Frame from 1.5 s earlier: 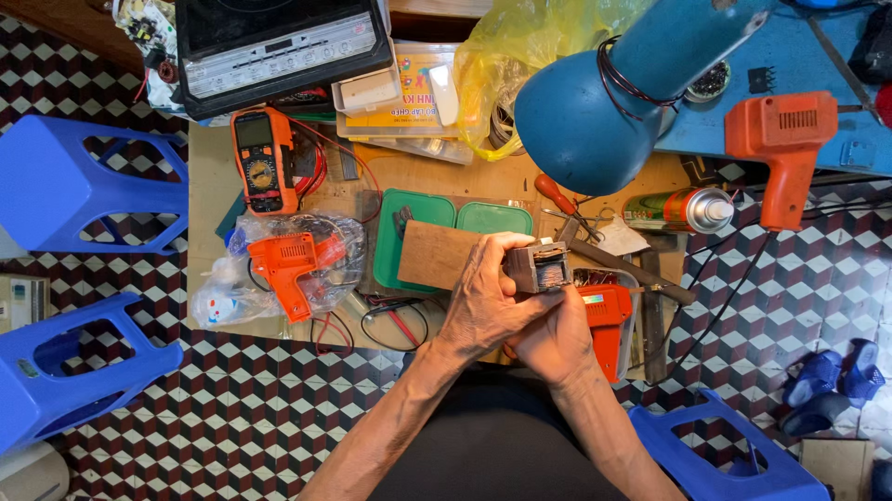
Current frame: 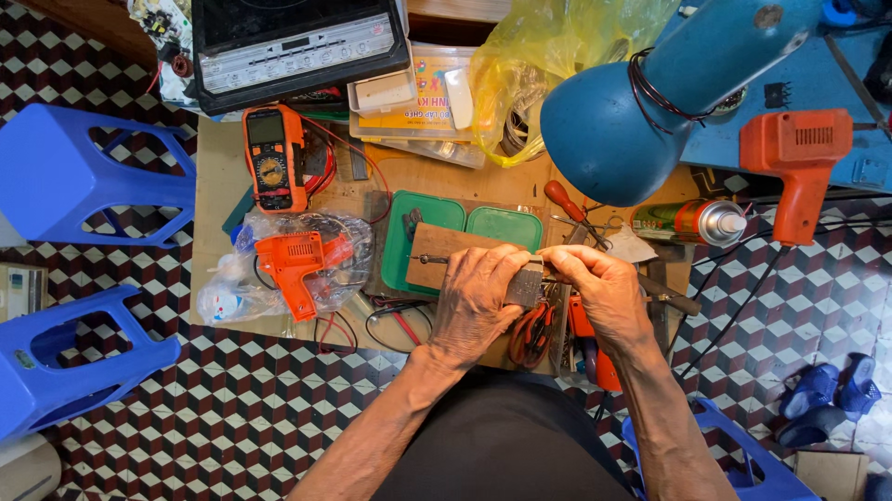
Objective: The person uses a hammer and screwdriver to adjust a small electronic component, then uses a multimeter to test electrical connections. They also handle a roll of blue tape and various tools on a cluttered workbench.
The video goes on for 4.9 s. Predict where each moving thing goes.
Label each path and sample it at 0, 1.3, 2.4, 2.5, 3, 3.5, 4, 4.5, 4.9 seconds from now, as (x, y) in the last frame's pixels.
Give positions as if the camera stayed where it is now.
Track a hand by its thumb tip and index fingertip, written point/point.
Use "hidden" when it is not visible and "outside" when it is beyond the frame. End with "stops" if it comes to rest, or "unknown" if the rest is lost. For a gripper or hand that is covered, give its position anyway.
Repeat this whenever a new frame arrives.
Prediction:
small laminated metal transformer: (523, 285) (523, 289) (488, 287) (485, 289) (488, 293) (493, 287) (500, 296) stops
wooden-handled hammer: (644, 283) (644, 283) (627, 271) (630, 271) (619, 268) (622, 270) (608, 303) (596, 308) (598, 303)
left hand: (521, 311)/(529, 255) (520, 308)/(530, 259) (494, 305)/(488, 259) (490, 306)/(486, 260) (497, 315)/(490, 261) (512, 317)/(491, 263) (518, 325)/(497, 268) stops
right hand: (561, 256)/(544, 256) (554, 264)/(541, 261) (623, 272)/(626, 265) (600, 268)/(607, 255) (584, 259)/(592, 249) (589, 268)/(613, 259) (567, 297)/(594, 278) (559, 301)/(586, 284) (566, 297)/(593, 282)

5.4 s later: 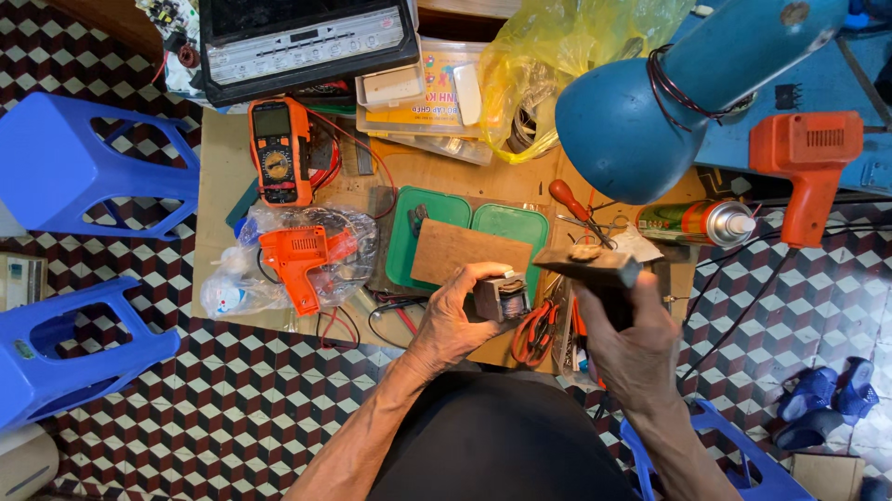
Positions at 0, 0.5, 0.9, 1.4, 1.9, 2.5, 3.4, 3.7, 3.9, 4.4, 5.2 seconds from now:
small laminated metal transformer: (500, 299) (486, 293) (491, 289) (492, 279) (483, 270) (487, 280) (487, 279) (488, 280) (487, 279) stops
wooden-handled hammer: (613, 299) (605, 283) (585, 274) (587, 291) (569, 316) (569, 306) (570, 285) (578, 281) (582, 277) (590, 294) (599, 331)
left hand: (517, 322)/(502, 270) (482, 311)/(490, 267) (482, 307)/(495, 266) (487, 298)/(498, 258) (481, 287)/(489, 251) (498, 303)/(493, 259) (499, 301)/(492, 257) (501, 302)/(494, 257) (501, 301)/(495, 257) (502, 301)/(491, 243) (470, 254)/(481, 248)
right hand: (579, 289)/(604, 277) (582, 294)/(602, 272) (562, 283)/(583, 268) (573, 301)/(592, 289) (558, 323)/(575, 317) (556, 307)/(576, 301) (545, 266)/(546, 252) (542, 261)/(543, 230) (547, 248)/(546, 235) (561, 256)/(561, 240) (592, 324)/(609, 322)

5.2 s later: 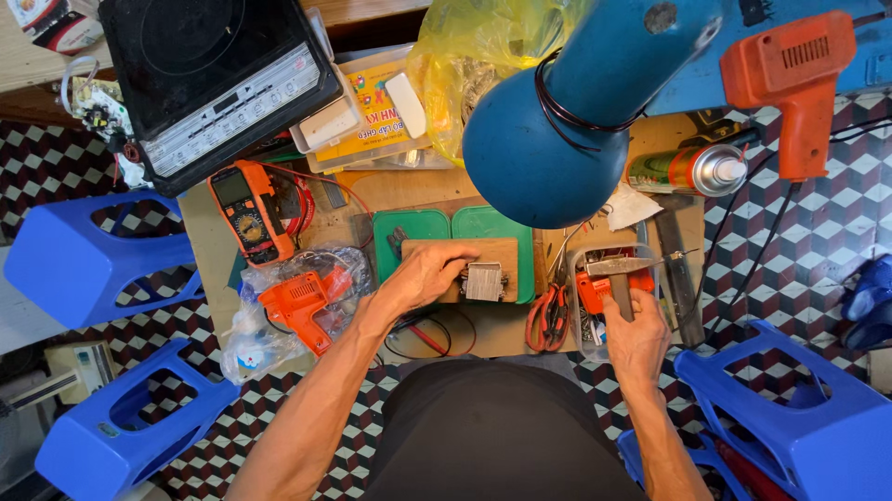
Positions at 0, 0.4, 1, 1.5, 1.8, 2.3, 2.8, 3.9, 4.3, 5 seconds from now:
wooden-handled hammer: (622, 296) (624, 269) (637, 244) stops
red-handled long-nose pliers: (553, 303) (553, 303) (553, 303) (553, 303) (553, 303) (553, 303) (553, 303) (554, 308) (554, 321) (556, 349)
small thin metal strip: hidden hidden hidden hidden hidden (487, 266) (483, 264) (473, 310) (471, 311) (499, 264)
left hand: (464, 262)/(476, 250) (482, 257)/(481, 254) (484, 255)/(483, 257) (487, 257)/(488, 254) (484, 261)/(483, 258) (483, 265)/(480, 266) (473, 268)/(473, 262) (460, 312)/(468, 306) (452, 320)/(472, 304) (490, 285)/(490, 254)
right hand: (609, 298)/(627, 292) (592, 253)/(602, 230) (562, 276)/(560, 272) (491, 296)/(511, 264) (497, 285)/(522, 257) (514, 299)/(499, 297) (493, 292)/(492, 285) (534, 315)/(560, 315) (540, 330)/(550, 345) (547, 371)/(536, 364)

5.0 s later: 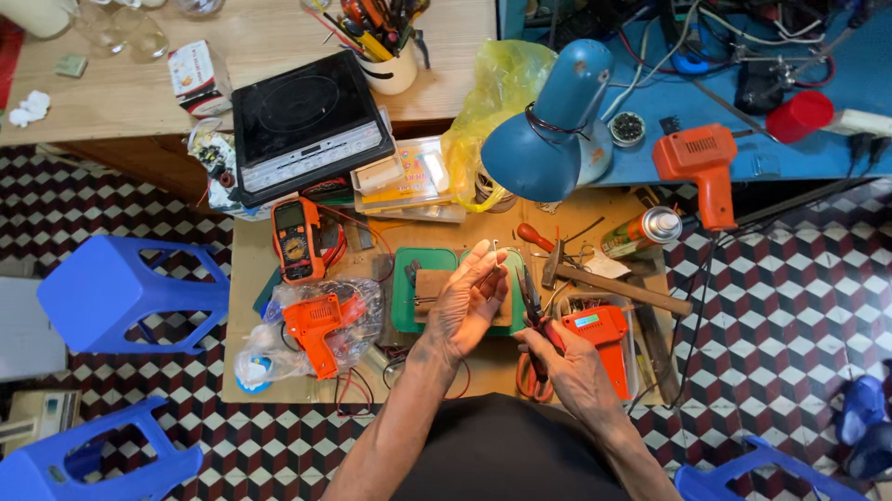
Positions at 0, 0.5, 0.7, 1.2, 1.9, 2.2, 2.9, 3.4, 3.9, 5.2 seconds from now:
red-handled long-nose pliers: (537, 320) (537, 300) (540, 298) (548, 344) (550, 343) (551, 342) (516, 338) (530, 344) (511, 293) (512, 293)
small thin metal strip: (495, 248) (507, 251) (508, 253) (527, 308) (527, 301) (528, 300) (480, 298) (476, 281) stops
left hand: (487, 259)/(489, 243) (494, 255)/(490, 250) (493, 257)/(492, 253) (524, 318)/(521, 327) (523, 303)/(522, 315) (523, 299)/(519, 316) (468, 313)/(467, 295) (466, 289)/(465, 280) (465, 291)/(465, 283) (469, 291)/(466, 268)
right hand: (529, 333)/(521, 338) (532, 307)/(523, 324) (533, 307)/(524, 319) (530, 359)/(550, 382) (525, 350)/(542, 373) (524, 348)/(537, 373) (495, 340)/(501, 367) (509, 346)/(501, 365) (484, 286)/(493, 294) (492, 285)/(491, 294)

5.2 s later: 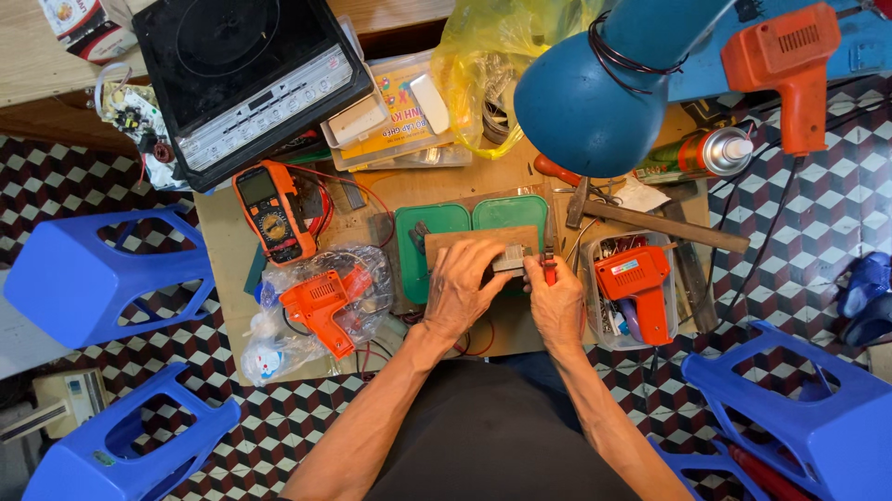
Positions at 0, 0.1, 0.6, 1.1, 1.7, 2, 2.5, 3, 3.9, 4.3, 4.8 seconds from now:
wooden-handled hammer: (645, 221) (645, 221) (645, 221) (645, 221) (645, 221) (645, 221) (645, 221) (645, 221) (647, 226) (640, 241) (597, 294)
red-handled long-nose pliers: (549, 262) (555, 265) (562, 267) (558, 262) (559, 257) (564, 254) (587, 259) (581, 267) (572, 304) stops
left hand: (507, 277)/(500, 250) (504, 271)/(497, 256) (504, 270)/(498, 260) (502, 269)/(498, 258) (506, 268)/(501, 260) (507, 270)/(503, 262) (508, 270)/(500, 261) (500, 278)/(500, 238) (503, 251)/(500, 225) (504, 269)/(496, 234) (518, 264)/(518, 243)
right hand: (528, 259)/(526, 268) (530, 260)/(525, 270) (528, 262)/(525, 265) (528, 259)/(525, 265) (526, 258)/(525, 265) (528, 260)/(529, 269) (551, 264)/(549, 274) (569, 282)/(593, 265) (620, 229)/(630, 210) (616, 240)/(630, 218) (580, 288)/(592, 272)

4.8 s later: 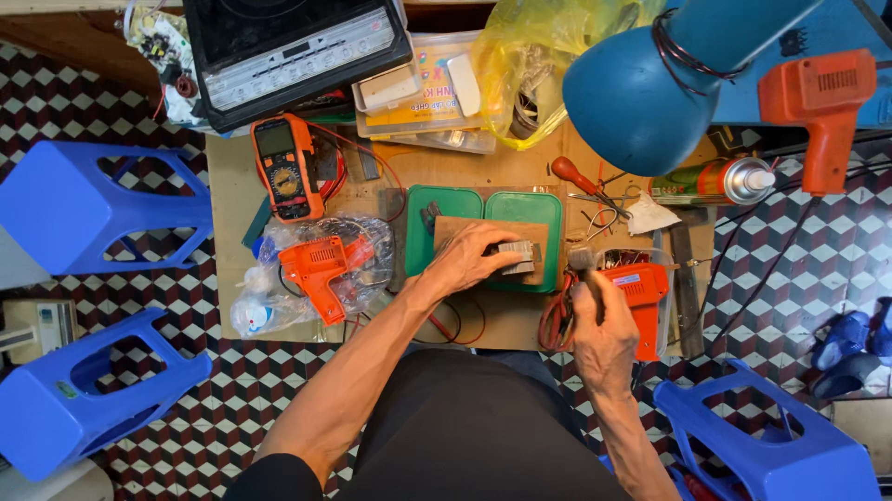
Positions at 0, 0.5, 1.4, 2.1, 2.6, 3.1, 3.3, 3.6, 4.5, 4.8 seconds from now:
wooden-handled hammer: (594, 295) (567, 287) (569, 278) (536, 282) (534, 279) (573, 283) (556, 280) (573, 280) (536, 280) (548, 273)
right hand: (577, 287)/(590, 273) (562, 295)/(569, 265) (561, 282)/(569, 258) (534, 293)/(536, 263) (533, 288)/(537, 260) (558, 287)/(569, 260) (548, 288)/(555, 260) (559, 284)/(568, 260) (533, 290)/(538, 261) (543, 287)/(550, 262)

